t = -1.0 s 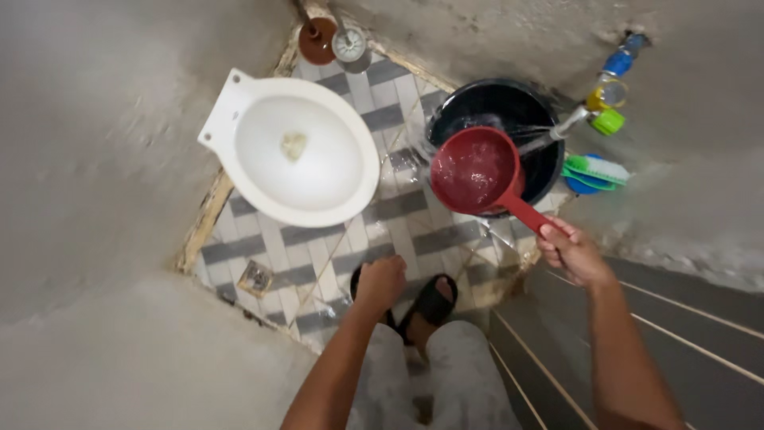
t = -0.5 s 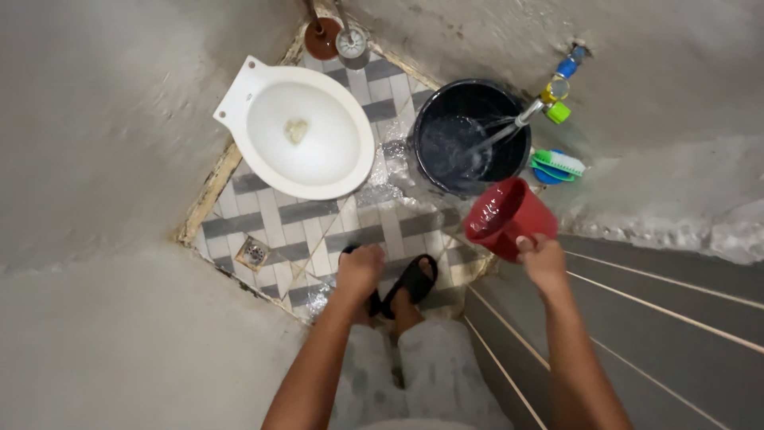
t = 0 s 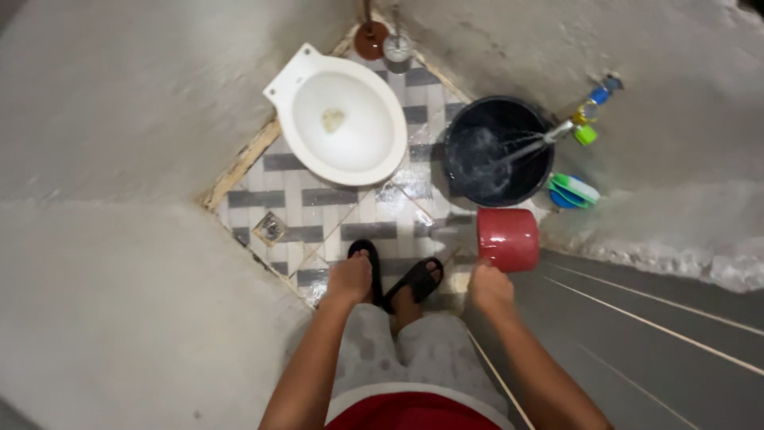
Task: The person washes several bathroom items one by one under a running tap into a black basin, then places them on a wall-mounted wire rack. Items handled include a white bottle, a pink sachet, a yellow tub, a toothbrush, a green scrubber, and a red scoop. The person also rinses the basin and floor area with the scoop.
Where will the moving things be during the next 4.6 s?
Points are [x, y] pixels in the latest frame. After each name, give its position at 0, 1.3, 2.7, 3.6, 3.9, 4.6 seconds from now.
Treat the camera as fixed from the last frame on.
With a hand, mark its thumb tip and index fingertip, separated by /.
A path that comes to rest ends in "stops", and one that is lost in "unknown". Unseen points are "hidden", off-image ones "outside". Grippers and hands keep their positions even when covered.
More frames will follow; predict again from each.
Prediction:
red plastic scoop: [507, 239] [503, 154] [515, 147] stops
tap with green handle: [579, 124] [579, 124] [602, 105] [601, 113] stops
left hand: [366, 267]/[364, 260] [413, 151]/[414, 154] [538, 146]/[539, 146] [514, 122]/[521, 97] [520, 123]/[545, 75] [542, 125]/[570, 78]
right hand: [479, 276]/[483, 275] [481, 187]/[486, 188] [585, 117]/[593, 103] [552, 137]/[617, 102] [573, 155]/[657, 123] [572, 154]/[643, 128]

